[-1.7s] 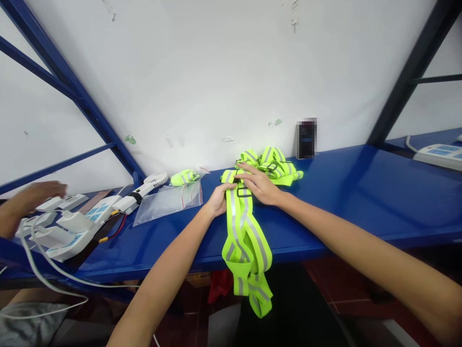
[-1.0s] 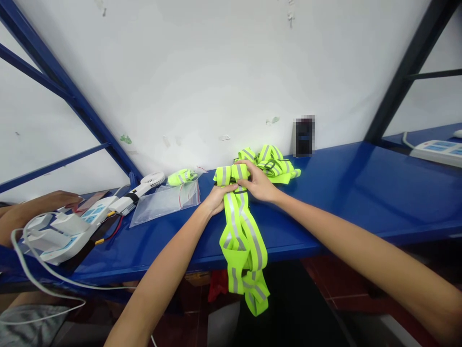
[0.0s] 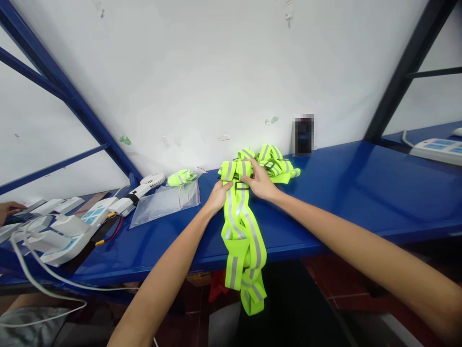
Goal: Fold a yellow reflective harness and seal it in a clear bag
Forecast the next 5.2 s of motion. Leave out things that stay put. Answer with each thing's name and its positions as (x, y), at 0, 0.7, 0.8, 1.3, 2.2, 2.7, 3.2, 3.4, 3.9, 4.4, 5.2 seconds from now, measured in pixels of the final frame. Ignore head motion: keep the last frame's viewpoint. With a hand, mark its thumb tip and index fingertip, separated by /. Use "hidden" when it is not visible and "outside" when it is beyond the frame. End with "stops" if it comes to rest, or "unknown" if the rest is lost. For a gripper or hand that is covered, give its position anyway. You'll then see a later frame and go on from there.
yellow reflective harness: (241, 226) (240, 226) (238, 226) (235, 226) (235, 231) (236, 236) (238, 231) (241, 231) (241, 224) stops
left hand: (237, 182)/(238, 179) (243, 187)/(238, 177) (242, 188)/(237, 178) (241, 188)/(235, 173) (242, 187)/(239, 178) (234, 186)/(225, 171) (234, 184)/(235, 175) (236, 184)/(233, 173) (236, 178)/(238, 180) (241, 187)/(242, 187) (237, 190)/(237, 179)
right hand: (240, 177)/(241, 162) (239, 178)/(240, 163) (239, 179)/(240, 162) (240, 178)/(237, 161) (242, 182)/(236, 172) (235, 183)/(233, 183) (236, 179)/(233, 165) (236, 181)/(236, 170) (239, 175)/(240, 160) (239, 177)/(233, 164) (239, 184)/(236, 180)

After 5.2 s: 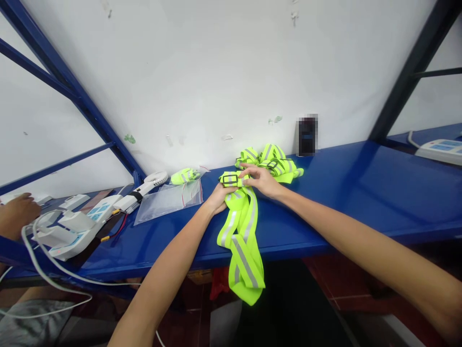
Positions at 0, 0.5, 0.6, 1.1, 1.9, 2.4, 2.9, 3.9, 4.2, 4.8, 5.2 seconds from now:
yellow reflective harness: (242, 222) (240, 212) (239, 207) (238, 198) (239, 195) (239, 196) (240, 197) (238, 199) (238, 192) (238, 193) (238, 196)
left hand: (241, 189)/(240, 178) (235, 177)/(237, 174) (231, 174)/(233, 172) (229, 171)/(231, 167) (220, 166)/(231, 165) (221, 167)/(234, 168) (232, 177)/(229, 170) (237, 184)/(234, 175) (234, 178)/(236, 173) (240, 185)/(240, 182) (232, 179)/(237, 178)
right hand: (242, 183)/(239, 179) (242, 183)/(239, 160) (242, 181)/(241, 161) (239, 182)/(241, 166) (239, 177)/(242, 176) (239, 179)/(243, 180) (243, 181)/(246, 182) (240, 180)/(234, 172) (241, 174)/(238, 165) (241, 175)/(236, 165) (241, 180)/(234, 169)

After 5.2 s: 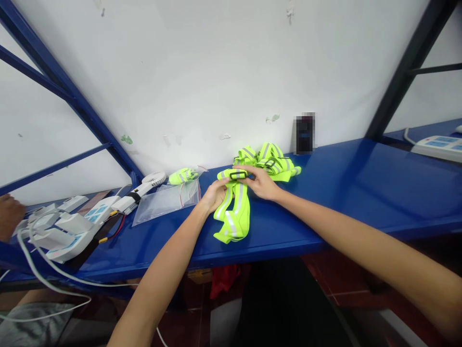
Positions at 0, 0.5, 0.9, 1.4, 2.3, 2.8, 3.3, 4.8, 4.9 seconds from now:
yellow reflective harness: (236, 196) (234, 188) (235, 188) (241, 176) (237, 179) (237, 189) (234, 181) stops
left hand: (230, 178)/(234, 177) (231, 180)/(227, 167) (233, 180)/(229, 166) (242, 180)/(242, 178) (245, 187)/(244, 186) (238, 186)/(240, 179) (232, 184)/(232, 166) (243, 189)/(233, 170) (242, 187)/(233, 172)
right hand: (239, 179)/(231, 168) (238, 177)/(239, 158) (237, 177)/(239, 164) (242, 167)/(250, 150) (242, 173)/(244, 160) (248, 183)/(230, 173) (237, 185)/(230, 172) (241, 182)/(235, 167) (238, 185)/(236, 170)

